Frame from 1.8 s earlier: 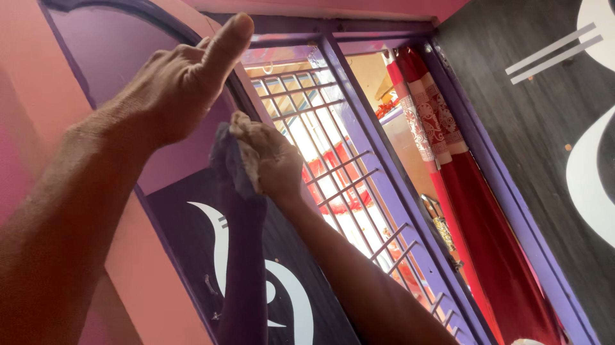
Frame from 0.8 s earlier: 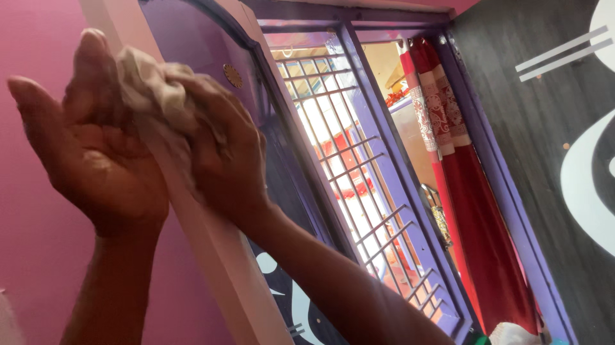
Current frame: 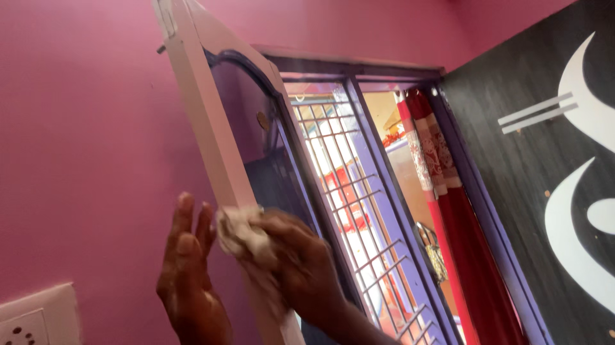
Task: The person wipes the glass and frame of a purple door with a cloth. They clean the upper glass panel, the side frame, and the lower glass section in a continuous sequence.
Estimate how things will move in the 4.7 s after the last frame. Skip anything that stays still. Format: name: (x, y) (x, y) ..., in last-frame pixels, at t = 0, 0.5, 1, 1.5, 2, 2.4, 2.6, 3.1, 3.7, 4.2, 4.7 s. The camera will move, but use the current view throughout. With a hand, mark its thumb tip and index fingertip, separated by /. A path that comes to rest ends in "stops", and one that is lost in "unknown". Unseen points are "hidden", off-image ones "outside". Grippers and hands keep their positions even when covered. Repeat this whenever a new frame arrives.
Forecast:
beige cleaning cloth: (250, 247) (223, 264) (225, 129) (237, 211) (248, 228) (247, 149) (238, 192) (259, 238) (302, 330) outside outside
left hand: (185, 240)/(185, 204) (265, 252)/(233, 225) (233, 133)/(215, 109) (243, 206)/(232, 185) (260, 228)/(243, 201) (234, 151)/(224, 134) (270, 223)/(254, 203) (274, 268)/(264, 252) outside/(308, 336) outside outside
right hand: (268, 231)/(257, 209) (272, 236)/(245, 212) (278, 259)/(269, 226) (290, 305)/(268, 274) (303, 306)/(283, 269) (298, 320)/(281, 278) (301, 312)/(283, 273) (339, 344)/(305, 306) outside outside outside

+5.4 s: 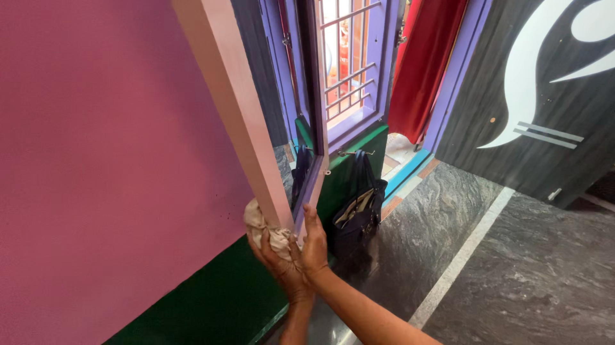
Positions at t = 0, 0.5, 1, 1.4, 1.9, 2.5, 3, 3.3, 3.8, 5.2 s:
beige cleaning cloth: (271, 233) (186, 33) hidden hidden hidden hidden hidden hidden hidden outside
left hand: (290, 233)/(262, 226) (235, 55)/(198, 19) unknown
right hand: (314, 209)/(303, 201) (254, 149)/(243, 85) unknown

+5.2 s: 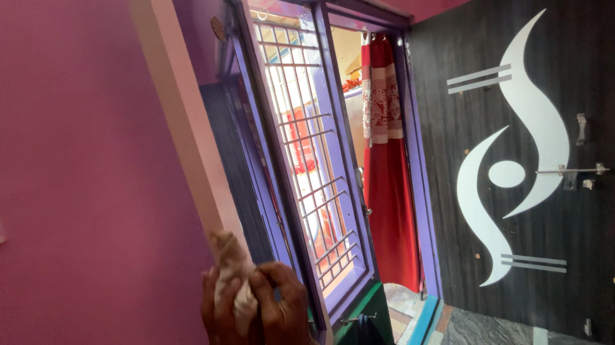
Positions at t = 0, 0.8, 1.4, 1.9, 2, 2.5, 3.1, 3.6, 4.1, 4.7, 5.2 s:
beige cleaning cloth: (234, 278) (258, 328) outside outside (272, 332) outside outside outside outside outside outside
pink-framed glass window shutter: (240, 172) (240, 172) (240, 172) (240, 172) (240, 172) (275, 260) (302, 300) (346, 327) outside (344, 338) (307, 300)
left hand: (253, 272)/(223, 252) (278, 334)/(255, 324) outside outside outside outside outside outside outside outside outside
right hand: (254, 274)/(254, 274) (277, 337)/(272, 323) outside (283, 335)/(280, 328) (279, 337)/(276, 322) outside outside outside outside outside outside

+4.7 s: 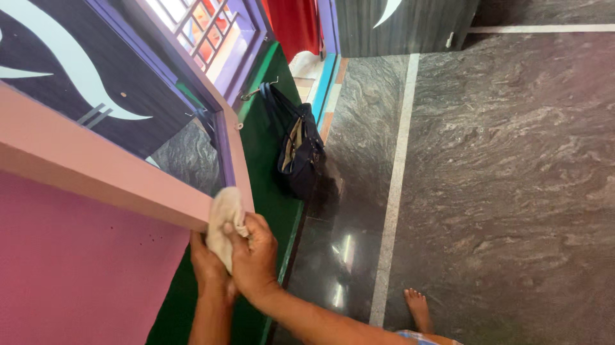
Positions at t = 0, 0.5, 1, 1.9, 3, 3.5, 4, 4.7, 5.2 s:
beige cleaning cloth: (225, 226) (118, 197) outside outside (34, 174) (27, 155) (54, 164) outside outside
pink-framed glass window shutter: (101, 91) outside outside outside outside outside outside outside outside
left hand: (194, 227)/(215, 213) (144, 226)/(164, 202) outside/(25, 170) outside outside outside outside outside outside
right hand: (234, 229)/(235, 223) (147, 216)/(144, 210) (25, 204)/(14, 173) outside outside outside (27, 130)/(14, 129) outside outside

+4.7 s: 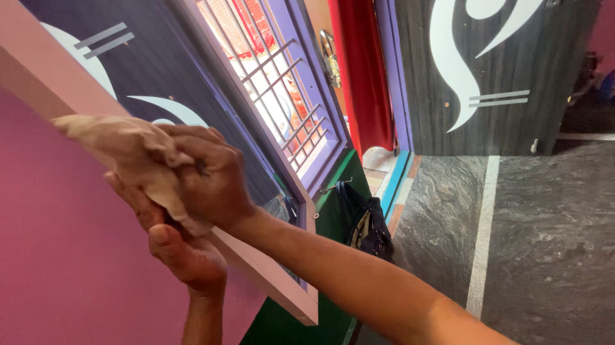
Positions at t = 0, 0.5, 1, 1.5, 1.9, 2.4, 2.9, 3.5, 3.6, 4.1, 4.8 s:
beige cleaning cloth: (139, 158) (112, 130) (128, 144) (202, 204) (235, 229) (253, 184) (356, 115) (405, 100) (398, 98) (268, 81) (351, 25)
pink-framed glass window shutter: (163, 110) (164, 106) (161, 104) (148, 88) (151, 81) (178, 72) (262, 61) outside outside (270, 1) outside
left hand: (151, 227)/(129, 172) (149, 229)/(129, 172) (151, 229)/(136, 174) (153, 222)/(141, 173) (158, 215)/(143, 170) (232, 193)/(198, 151) (363, 137)/(322, 90) (392, 116)/(358, 85) (385, 118)/(359, 90) (267, 86)/(265, 66) (340, 26)/(311, 6)
right hand: (179, 165)/(171, 159) (159, 133)/(151, 130) (159, 140)/(149, 141) (197, 182)/(194, 183) (230, 210)/(223, 203) (243, 179)/(249, 156) (355, 108)/(346, 100) (402, 102)/(394, 79) (395, 98)/(377, 78) outside outside

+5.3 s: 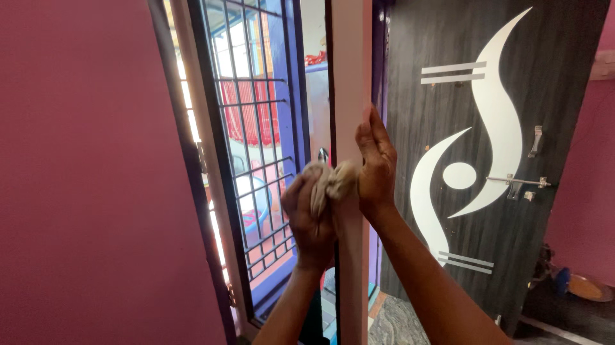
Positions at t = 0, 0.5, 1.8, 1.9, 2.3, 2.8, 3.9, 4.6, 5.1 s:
beige cleaning cloth: (329, 184) (337, 172) (296, 230) (301, 227) (288, 237) (255, 234) (300, 233) (284, 184) (305, 205)
pink-framed glass window shutter: (274, 158) (286, 164) (270, 165) (271, 167) (271, 167) (271, 167) (268, 171) (260, 165) (270, 163)
left hand: (328, 200)/(314, 182) (339, 186)/(326, 171) (290, 227)/(288, 207) (290, 225)/(291, 204) (282, 213)/(286, 209) (227, 201)/(236, 201) (317, 229)/(322, 210) (308, 175)/(313, 166) (322, 181)/(322, 174)
right hand: (369, 132)/(371, 113) (366, 134)/(365, 115) (353, 139)/(363, 115) (350, 149)/(369, 119) (295, 225)/(290, 195) (317, 241)/(295, 231) (356, 171)/(352, 154) stops

